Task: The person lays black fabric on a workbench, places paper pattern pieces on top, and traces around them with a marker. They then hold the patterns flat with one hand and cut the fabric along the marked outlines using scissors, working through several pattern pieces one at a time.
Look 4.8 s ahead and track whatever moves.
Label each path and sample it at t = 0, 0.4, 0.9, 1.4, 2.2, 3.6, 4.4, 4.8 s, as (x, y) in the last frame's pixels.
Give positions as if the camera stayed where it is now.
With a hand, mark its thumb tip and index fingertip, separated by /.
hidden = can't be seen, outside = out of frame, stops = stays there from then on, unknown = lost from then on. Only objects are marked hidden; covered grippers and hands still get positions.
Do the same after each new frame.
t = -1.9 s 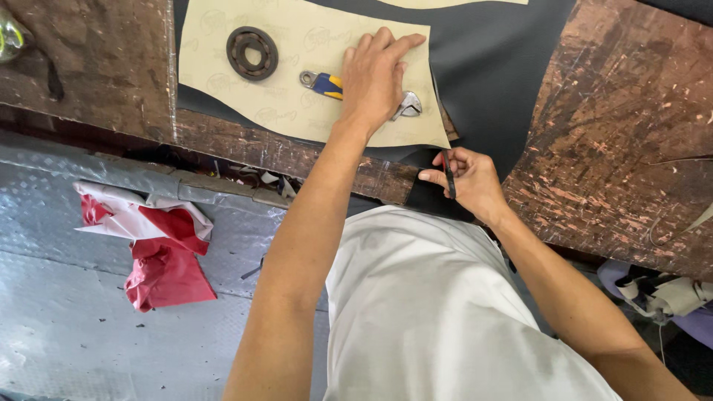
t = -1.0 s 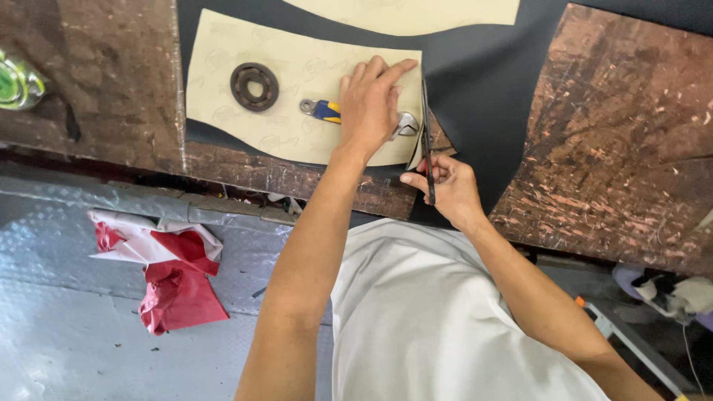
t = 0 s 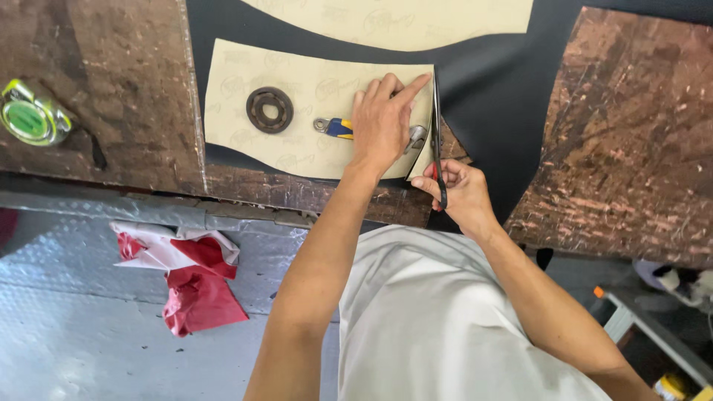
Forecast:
large black scissors with red handle: (437, 150) (505, 166) (537, 139) (534, 127) (536, 132) (494, 146) (479, 152) (464, 159)
left hand: (408, 105)/(429, 74) (415, 150)/(419, 121) (439, 179)/(444, 151) (436, 177)/(444, 152) (437, 177)/(444, 153) (409, 178)/(411, 145) (362, 170)/(365, 147) (352, 180)/(347, 153)
right hand: (415, 180)/(426, 179) (524, 204)/(512, 190) (576, 173)/(559, 148) (581, 155)/(563, 129) (579, 164)/(566, 139) (532, 178)/(524, 154) (505, 184)/(500, 163) (489, 190)/(484, 167)

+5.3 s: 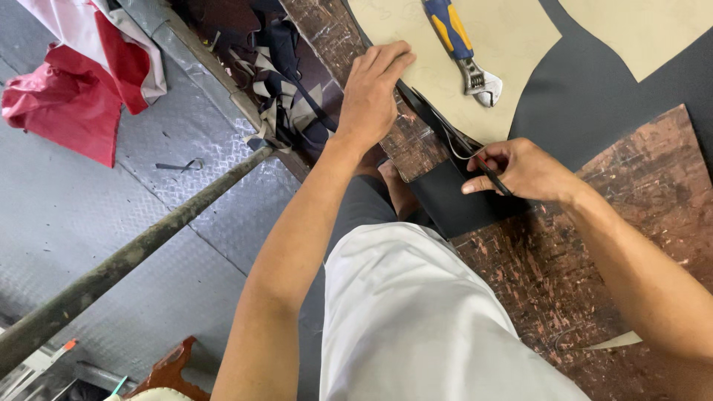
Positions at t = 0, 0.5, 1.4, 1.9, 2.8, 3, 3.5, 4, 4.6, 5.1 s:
large black scissors with red handle: (462, 145) (449, 133) (417, 123) (408, 114) (391, 96) (386, 89) (373, 76) (359, 58) (352, 40) (351, 18)
left hand: (384, 86)/(410, 55) (378, 80)/(411, 52) (349, 31)/(372, 14) (342, 33)/(372, 18) (335, 15)/(371, 1) (338, 10)/outside outside outside outside outside
right hand: (468, 191)/(477, 177) (451, 182)/(462, 170) (420, 174)/(434, 165) (407, 164)/(419, 156) (383, 147)/(398, 138) (374, 139)/(390, 132) (357, 125)/(372, 119) (338, 104)/(353, 104) (335, 86)/(347, 87) (335, 64)/(348, 65)

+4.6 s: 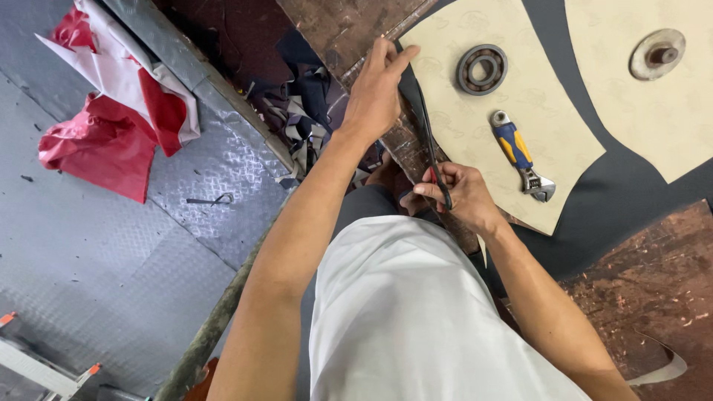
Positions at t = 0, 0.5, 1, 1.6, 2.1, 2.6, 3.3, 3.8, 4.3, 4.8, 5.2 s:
large black scissors with red handle: (430, 150) (432, 136) (435, 122) (514, 151) (574, 234) (602, 217) (624, 198) (623, 197) (604, 181) (588, 166) (584, 159)
thin fabric offcut strip: (446, 195) (446, 195) (446, 195) (469, 205) hidden hidden hidden hidden hidden hidden hidden
left hand: (393, 82)/(416, 49) (396, 80)/(417, 32) (399, 79)/(356, 21) (347, 115)/(333, 79) outside outside (652, 220)/(667, 189) (525, 219)/(561, 164) (526, 219)/(549, 153) (526, 217)/(547, 151) (524, 148)/(523, 105)
right hand: (416, 188)/(423, 186) (418, 174)/(426, 171) (425, 158)/(433, 154) (498, 195)/(507, 178) (562, 265)/(559, 258) (598, 248)/(586, 237) (632, 240)/(621, 217) (629, 239)/(624, 216) (609, 226)/(605, 202) (589, 212)/(592, 189) (581, 207)/(586, 179)

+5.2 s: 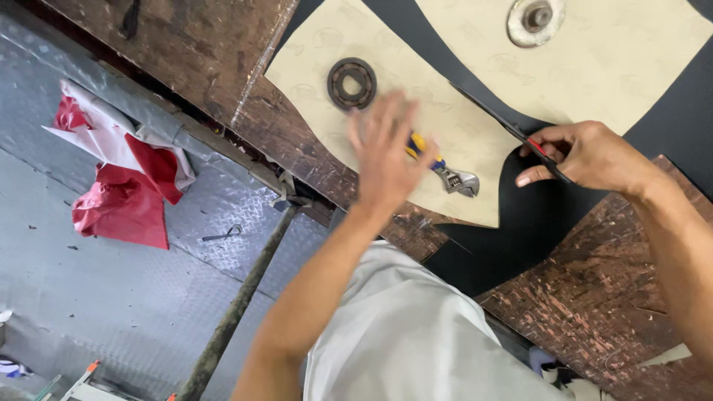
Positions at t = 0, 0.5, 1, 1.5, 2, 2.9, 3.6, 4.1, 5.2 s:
large black scissors with red handle: (518, 134) (497, 125) (473, 113) (457, 97) (438, 79) outside outside outside (409, 1)
left hand: (434, 144)/(415, 101) (390, 84)/(371, 46) (390, 84)/(378, 43) (388, 83)/(377, 40) (388, 82)/(375, 36) (391, 82)/(381, 41) (392, 82)/(382, 40) (391, 80)/(379, 38) (403, 85)/(388, 40)
right hand: (523, 187)/(529, 153) (505, 178)/(519, 147) (480, 166)/(492, 131) (456, 143)/(471, 117) (434, 130)/(452, 108) (574, 19)/outside outside outside (458, 14)/outside

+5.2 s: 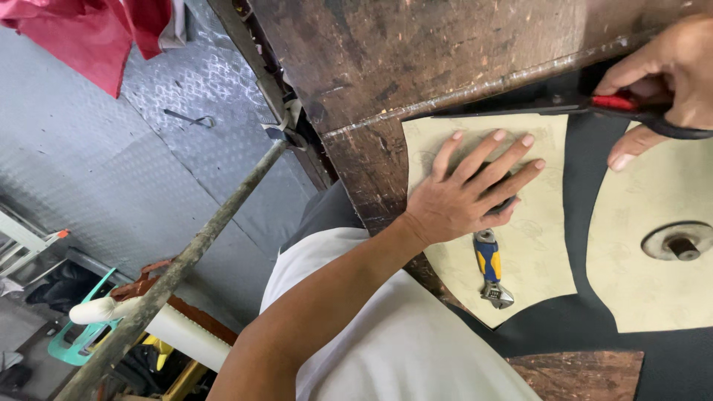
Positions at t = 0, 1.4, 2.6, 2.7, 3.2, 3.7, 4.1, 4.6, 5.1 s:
large black scissors with red handle: (574, 106) (517, 92) (619, 312) (636, 307) (620, 293) (613, 292) (618, 293) (465, 270) (594, 310)
blue and yellow adjustable wrench: (490, 264) (490, 264) (490, 264) (490, 264) (490, 264) (490, 264) (490, 264) (467, 261) (584, 296)
dark ring-shaped ball bearing: (479, 211) (479, 211) (479, 211) (479, 211) (479, 211) (479, 211) (479, 211) (454, 221) (479, 218)
black fabric sheet: (579, 317) (579, 317) outside (633, 396) (605, 387) (601, 377) (602, 374) (558, 376) (558, 376)
large pointed beige paper pattern: (663, 223) (663, 223) (675, 247) (668, 237) (650, 229) (644, 233) (650, 237) (657, 245) (657, 245)
left hand: (517, 200)/(543, 165) (516, 197)/(534, 163) (547, 173)/(609, 150) (564, 176)/(635, 162) (550, 177)/(614, 175) (540, 175)/(602, 174) (543, 180)/(607, 176) (432, 212)/(477, 186) (433, 211)/(494, 193)
right hand: (610, 166)/(595, 120) (548, 171)/(549, 107) (573, 305)/(621, 327) (583, 294)/(639, 319) (568, 282)/(627, 307) (563, 281)/(616, 305) (567, 285)/(619, 308) (448, 280)/(487, 281) (554, 308)/(605, 319)

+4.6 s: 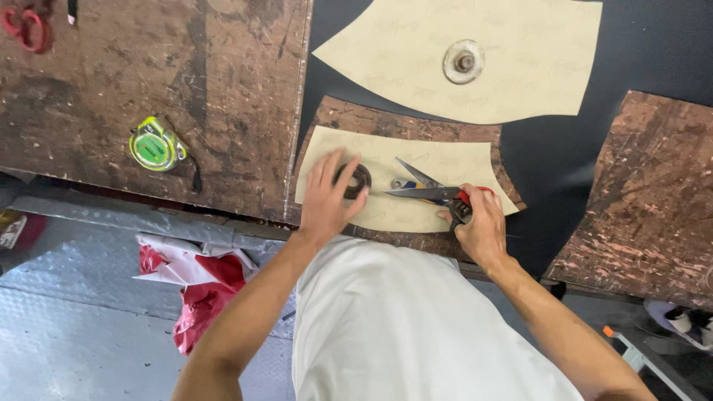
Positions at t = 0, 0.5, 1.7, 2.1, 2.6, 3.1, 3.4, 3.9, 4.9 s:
large black scissors with red handle: (443, 195) (530, 118) (459, 182) (463, 167) (447, 157) (471, 146) (482, 139) (505, 133) (555, 176)
blue and yellow adjustable wrench: (423, 189) (495, 122) (520, 47) (525, 53) (522, 51) (532, 48) stops
dark ring-shaped ball bearing: (352, 180) (362, 166) (380, 62) stops
left hand: (364, 190)/(356, 155) (365, 189)/(361, 149) (546, 109)/(568, 90) (555, 113)/(566, 86) (552, 112)/(561, 83) (552, 111)/(561, 83) (551, 110)/(558, 83) (554, 110)/(557, 83) (562, 77)/(576, 52)
right hand: (444, 212)/(463, 185) (513, 147)/(546, 114) (430, 189)/(427, 185) (428, 160)/(426, 173) (408, 158)/(414, 159) (429, 140)/(436, 140) (430, 132)/(449, 130) (475, 123)/(466, 124) (539, 213)/(538, 204)

